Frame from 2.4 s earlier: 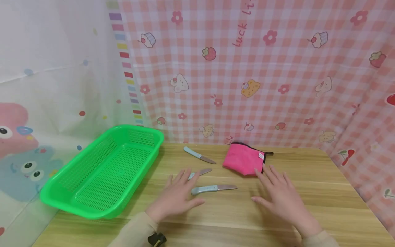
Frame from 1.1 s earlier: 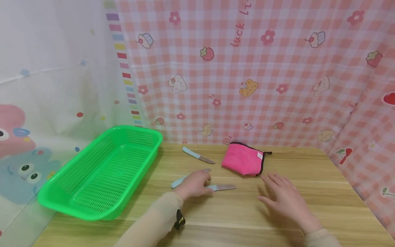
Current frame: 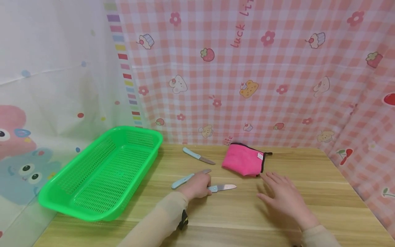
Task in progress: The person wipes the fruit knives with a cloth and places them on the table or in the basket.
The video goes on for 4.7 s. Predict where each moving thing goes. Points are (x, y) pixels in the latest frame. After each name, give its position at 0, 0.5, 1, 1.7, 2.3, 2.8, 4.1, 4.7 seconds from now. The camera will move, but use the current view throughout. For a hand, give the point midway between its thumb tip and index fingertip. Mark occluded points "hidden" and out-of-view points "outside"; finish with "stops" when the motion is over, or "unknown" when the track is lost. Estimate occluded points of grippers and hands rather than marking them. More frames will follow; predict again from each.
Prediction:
fruit knife with light blue handle: (214, 189) (215, 190) (211, 185) (199, 182) (196, 183) (196, 185) (199, 185) (198, 181)
pink cloth with black trim: (244, 160) (244, 160) (244, 160) (237, 159) (238, 162) (241, 161) (253, 172) (252, 181)
left hand: (209, 188) (209, 189) (206, 185) (194, 182) (190, 183) (191, 184) (193, 185) (194, 181)
right hand: (255, 182) (252, 175) (246, 166) (231, 159) (228, 158) (229, 163) (234, 167) (236, 169)

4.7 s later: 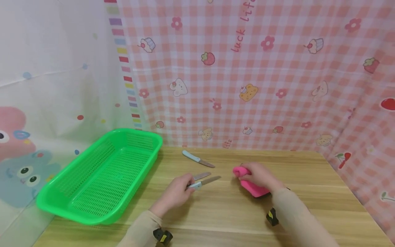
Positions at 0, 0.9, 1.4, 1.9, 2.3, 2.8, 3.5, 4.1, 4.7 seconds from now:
fruit knife with light blue handle: (198, 184) (206, 167) (212, 168) (215, 173) (216, 173) (217, 173) (212, 170) (216, 175) (217, 178)
pink cloth with black trim: (252, 184) (239, 180) (228, 182) (229, 181) (236, 174) (245, 173) (244, 177) (233, 184) (234, 183)
left hand: (193, 184) (202, 171) (211, 170) (214, 173) (213, 175) (213, 176) (209, 172) (213, 176) (215, 178)
right hand: (236, 172) (230, 164) (221, 167) (223, 164) (231, 158) (239, 156) (238, 160) (227, 168) (228, 166)

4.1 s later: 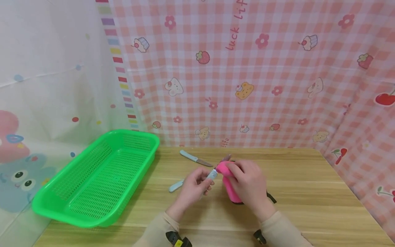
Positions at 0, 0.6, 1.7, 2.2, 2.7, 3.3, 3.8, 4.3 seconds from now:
pink cloth with black trim: (230, 183) (231, 182) (241, 176) (237, 183) (229, 191) (227, 190) (231, 181) (241, 177)
right hand: (223, 167) (225, 165) (237, 159) (232, 166) (221, 172) (220, 171) (226, 163) (236, 159)

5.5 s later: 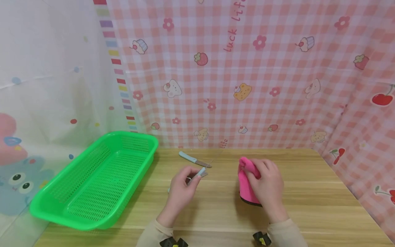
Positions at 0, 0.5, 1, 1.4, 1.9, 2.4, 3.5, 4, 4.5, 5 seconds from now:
fruit knife with light blue handle: (201, 172) (204, 166) (214, 171) (216, 177) (218, 176) (218, 177) (217, 170) (219, 175) stops
pink cloth with black trim: (248, 183) (245, 184) (233, 191) (229, 193) (235, 189) (245, 185) (241, 188) (234, 192) stops
left hand: (200, 173) (199, 169) (209, 171) (214, 177) (215, 176) (215, 176) (213, 170) (217, 174) stops
right hand: (245, 162) (242, 164) (228, 170) (224, 173) (231, 168) (243, 164) (237, 166) (229, 171) (228, 171) (232, 168)

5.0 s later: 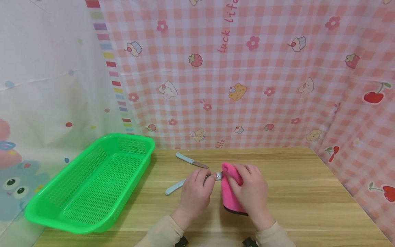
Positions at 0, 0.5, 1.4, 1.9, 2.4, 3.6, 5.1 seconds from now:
fruit knife with light blue handle: (215, 176) (215, 176) (212, 172) (214, 171) (217, 176) (215, 178) (144, 139)
pink cloth with black trim: (231, 189) (240, 184) (249, 183) (235, 189) (231, 191) (242, 185) (254, 182)
left hand: (212, 173) (211, 173) (206, 170) (208, 169) (211, 173) (211, 175) (143, 142)
right hand: (228, 168) (237, 163) (246, 161) (230, 168) (225, 171) (239, 163) (250, 161)

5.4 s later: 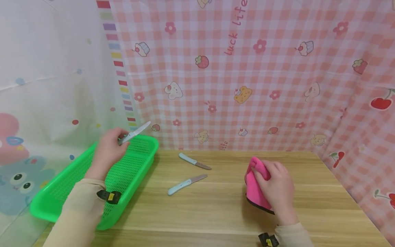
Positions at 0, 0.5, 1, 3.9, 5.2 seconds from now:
fruit knife with light blue handle: (131, 134) (118, 145) (113, 158) (106, 182) (106, 182)
left hand: (130, 139) (119, 146) (114, 159) (118, 165) (159, 142)

